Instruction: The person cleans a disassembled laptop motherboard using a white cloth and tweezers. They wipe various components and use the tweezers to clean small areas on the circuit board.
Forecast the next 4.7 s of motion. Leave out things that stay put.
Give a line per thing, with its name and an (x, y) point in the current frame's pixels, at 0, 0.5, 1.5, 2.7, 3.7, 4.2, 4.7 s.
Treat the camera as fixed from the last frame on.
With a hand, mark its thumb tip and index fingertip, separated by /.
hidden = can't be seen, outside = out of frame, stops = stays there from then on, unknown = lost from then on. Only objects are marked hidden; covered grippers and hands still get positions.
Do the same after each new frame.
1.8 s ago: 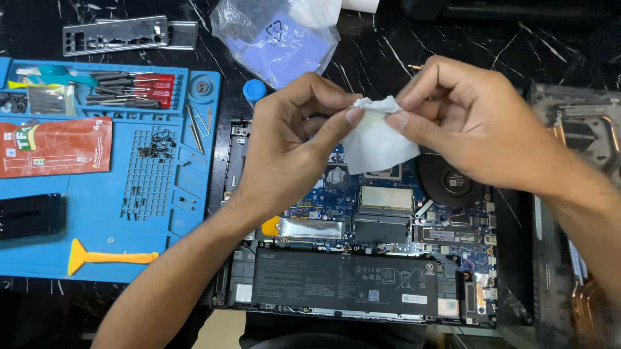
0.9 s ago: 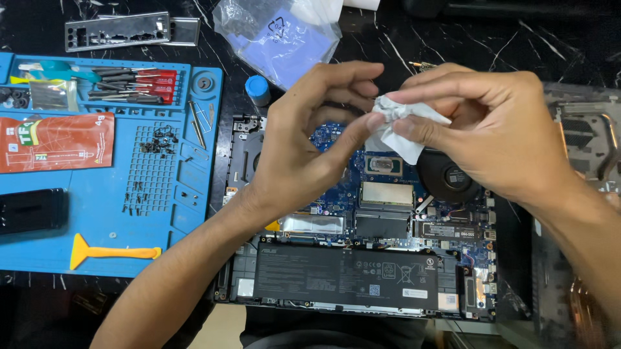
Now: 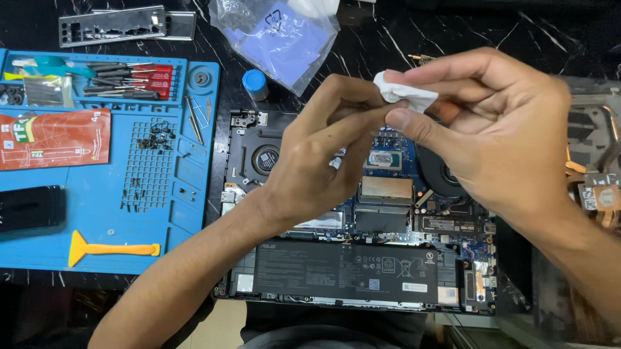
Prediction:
white cleaning cloth: (403, 94) (404, 114) (423, 119) (395, 128) (399, 127) (390, 126) (395, 129)
left hand: (379, 120)/(398, 105) (384, 118)/(394, 97) (366, 126)/(371, 107) (351, 122)/(359, 105) stops
right hand: (389, 119)/(407, 79) (396, 127)/(410, 89) (426, 130)/(407, 117) (425, 126)/(398, 125) (410, 128)/(399, 123) (414, 123)/(388, 121) (420, 125)/(397, 124)

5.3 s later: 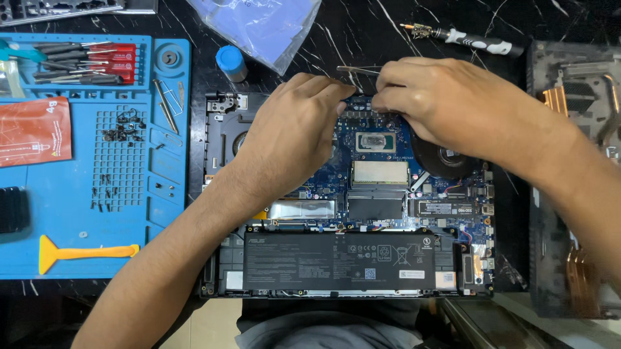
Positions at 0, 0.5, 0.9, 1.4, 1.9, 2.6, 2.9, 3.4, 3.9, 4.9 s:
white cleaning cloth: hidden hidden hidden hidden hidden (392, 94) (377, 95) (379, 90) (324, 70) (359, 100)
metal tweezers with white tips: (367, 71) (367, 71) (367, 71) (367, 71) (367, 71) hidden hidden hidden (391, 73) outside
left hand: (338, 104)/(354, 87) (336, 106)/(353, 87) (338, 105)/(353, 87) (337, 105)/(353, 86) (335, 106)/(354, 86) (378, 128)/(374, 68) (372, 103)/(369, 77) (367, 96)/(370, 67) (329, 69)/(337, 50) (377, 100)/(390, 90)
right hand: (411, 102)/(380, 105) (411, 100)/(384, 103) (403, 102)/(381, 101) (411, 104)/(381, 105) (399, 104)/(376, 107) (378, 94)/(388, 77) (372, 84)/(376, 70) (386, 82)/(390, 61) (409, 84)/(404, 57) outside

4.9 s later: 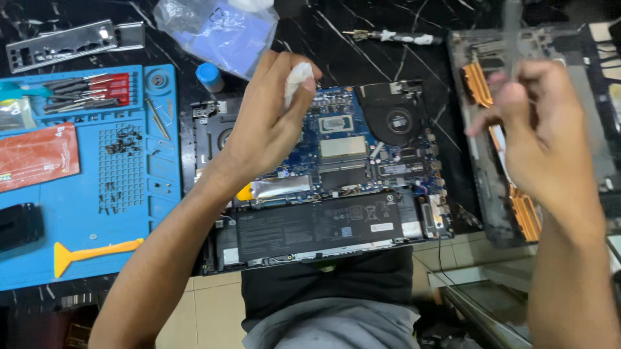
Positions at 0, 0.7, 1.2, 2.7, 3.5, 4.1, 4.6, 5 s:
white cleaning cloth: (297, 80) (454, 44) (472, 73) (460, 112) (419, 102) (327, 132) (322, 135) (310, 118)
metal tweezers with white tips: (511, 44) outside outside outside outside (424, 93) (439, 107) (422, 93)
laptop bottom cover with copper heatsink: (548, 131) (545, 153) (568, 176) (559, 160) (413, 65) stops
left hand: (308, 78)/(319, 74) (463, 50)/(450, 37) (463, 56)/(461, 62) (478, 99)/(477, 97) (448, 104)/(407, 69) (343, 136)/(348, 126) (332, 140)/(332, 131) (319, 120)/(322, 113)
right hand: (506, 84)/(503, 89) outside outside outside outside (427, 87)/(423, 84) (438, 104)/(440, 98) (417, 87)/(423, 92)

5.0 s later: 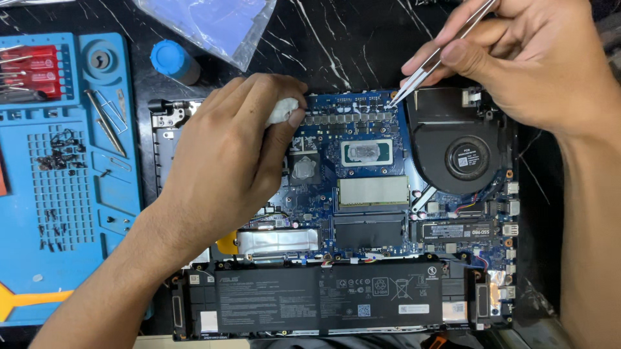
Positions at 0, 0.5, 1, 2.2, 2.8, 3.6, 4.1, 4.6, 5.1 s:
white cleaning cloth: (282, 111) (243, 85) (230, 96) stops
metal tweezers with white tips: (442, 51) (383, 30) (358, 41) (354, 36) (345, 31) (348, 31) (352, 30) stops
left hand: (295, 114)/(299, 101) (251, 88)/(257, 80) (238, 95)/(243, 91) stops
right hand: (436, 45)/(445, 51) (375, 25)/(383, 32) (349, 37)/(359, 45) (345, 36)/(351, 41) (331, 28)/(337, 38) (334, 38)/(339, 41) (331, 42)/(342, 40) (335, 34)/(344, 35) (332, 41)/(346, 38)

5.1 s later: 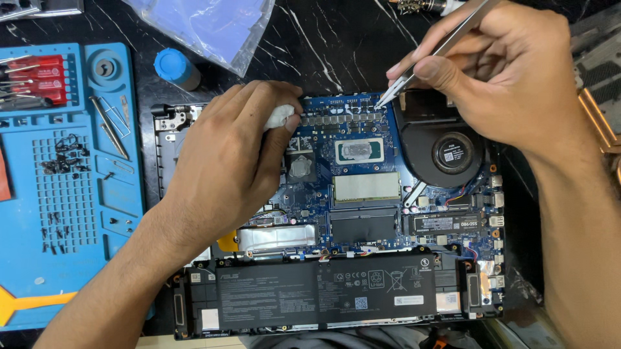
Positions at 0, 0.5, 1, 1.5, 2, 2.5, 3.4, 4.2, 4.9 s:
white cleaning cloth: (279, 116) (280, 116) (278, 114) (278, 113) (277, 114) (278, 114) (277, 115) (266, 108) (305, 143)
metal tweezers with white tips: (437, 52) (445, 50) (446, 41) (412, 58) (416, 54) (423, 51) (420, 54) (456, 18) (510, 122)
left hand: (292, 119)/(295, 107) (290, 119)/(295, 114) (291, 118)/(294, 104) (289, 117)/(294, 102) (289, 118)/(295, 104) (288, 120)/(295, 102) (288, 118)/(295, 103) (288, 117)/(294, 77) (287, 129)/(289, 105)
right hand: (405, 62)/(422, 59) (404, 71)/(419, 66) (428, 41)/(434, 39) (370, 79)/(382, 69) (373, 73)/(385, 66) (381, 70)/(392, 64) (375, 74)/(385, 70) (443, 12)/outside (504, 129)/(487, 103)

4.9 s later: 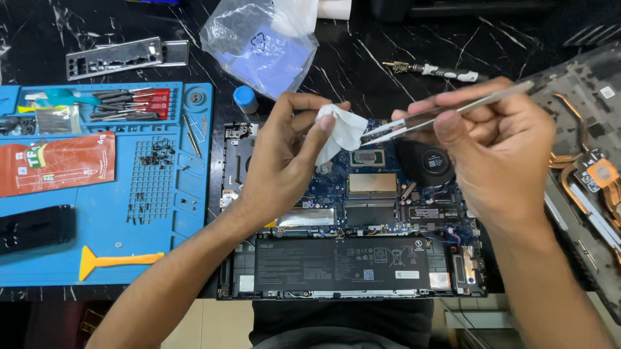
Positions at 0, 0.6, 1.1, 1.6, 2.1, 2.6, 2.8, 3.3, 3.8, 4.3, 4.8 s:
white cleaning cloth: (339, 131) (365, 146) (363, 157) (352, 140) (354, 139) (355, 160) (357, 158) (339, 133) (336, 125) (326, 114) (337, 119)
metal tweezers with white tips: (446, 112) (450, 121) (426, 143) (407, 145) hidden hidden hidden hidden hidden hidden (370, 117)
left hand: (331, 119)/(330, 111) (340, 146)/(343, 142) (354, 160)/(361, 140) (343, 143)/(347, 132) (333, 144)/(339, 119) (342, 158)/(339, 151) (344, 153)/(338, 146) (338, 144)/(331, 134) (326, 127)/(328, 113) (320, 114)/(324, 103) (321, 116)/(329, 109)
right hand: (440, 112)/(437, 107) (429, 116)/(443, 118) (424, 139)/(432, 139) (388, 151)/(389, 136) (386, 151)/(360, 123) (374, 163)/(354, 142) (351, 191)/(352, 147) (337, 142)/(341, 131) (340, 128)/(345, 122) (323, 120)/(324, 108) (332, 127)/(341, 109)

